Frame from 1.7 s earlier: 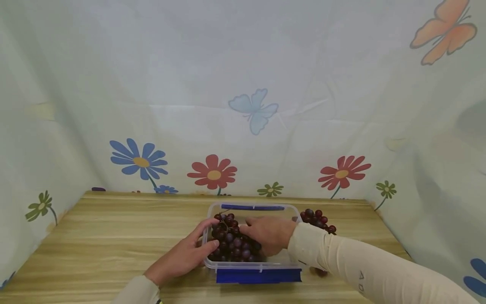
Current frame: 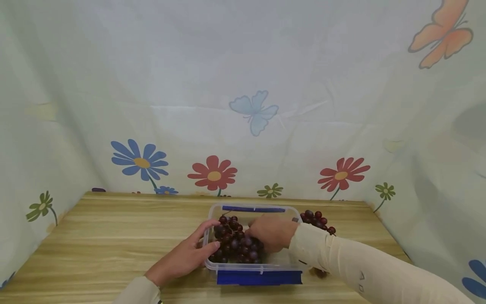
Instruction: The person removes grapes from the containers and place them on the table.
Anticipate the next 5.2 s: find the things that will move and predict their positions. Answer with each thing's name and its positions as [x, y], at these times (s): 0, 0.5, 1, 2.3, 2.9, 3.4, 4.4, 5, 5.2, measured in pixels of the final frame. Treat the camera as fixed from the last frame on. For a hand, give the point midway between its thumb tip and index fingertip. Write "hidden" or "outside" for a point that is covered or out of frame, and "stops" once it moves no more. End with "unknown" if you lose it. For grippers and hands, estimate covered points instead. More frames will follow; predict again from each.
bunch of dark red grapes: [249, 247] [254, 247] [261, 245] [267, 245] [277, 237] [290, 226] [312, 216] [328, 220] [332, 222]
right hand: [252, 240] [256, 233] [258, 229] [265, 233] [273, 222] [287, 210] [312, 200] [328, 203] [333, 204]

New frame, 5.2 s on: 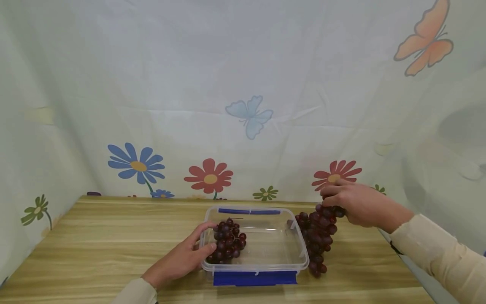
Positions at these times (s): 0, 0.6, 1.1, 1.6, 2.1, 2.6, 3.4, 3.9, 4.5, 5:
bunch of dark red grapes: [325, 222] [335, 234] [344, 240] [346, 248] [342, 247] [342, 243] [342, 240] [341, 242] [349, 243] [345, 246]
right hand: [326, 205] [334, 220] [344, 230] [347, 238] [339, 231] [336, 226] [338, 225] [325, 219] [327, 225] [326, 229]

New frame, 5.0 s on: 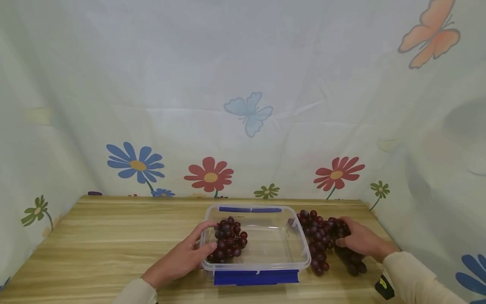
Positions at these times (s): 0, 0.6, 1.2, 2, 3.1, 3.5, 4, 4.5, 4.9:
right hand: [329, 227] [330, 225] [322, 219] [295, 211] [237, 216] [226, 220] [215, 232] [216, 234] [210, 238]

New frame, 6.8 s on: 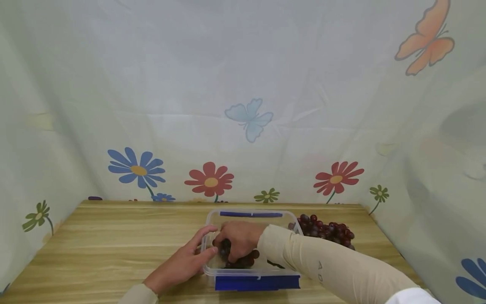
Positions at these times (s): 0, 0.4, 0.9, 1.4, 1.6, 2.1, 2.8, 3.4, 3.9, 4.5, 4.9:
bunch of dark red grapes: [235, 253] [237, 252] [238, 253] [241, 247] [243, 244] [249, 238] [261, 227] [286, 215] [311, 209] [337, 210] [354, 217]
right hand: [220, 254] [219, 252] [220, 253] [225, 244] [226, 242] [231, 236] [244, 221] [266, 207] [291, 199] [316, 199] [329, 204]

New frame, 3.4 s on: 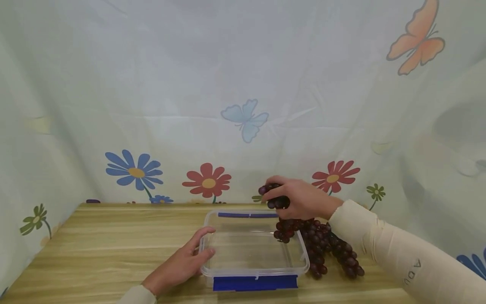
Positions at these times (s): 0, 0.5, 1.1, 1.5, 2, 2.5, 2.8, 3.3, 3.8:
bunch of dark red grapes: [283, 215] [307, 208] [334, 208] [351, 215] [369, 228] [370, 244] [369, 247] [366, 248] [364, 249]
right hand: [264, 207] [288, 199] [313, 198] [326, 203] [345, 216] [347, 231] stops

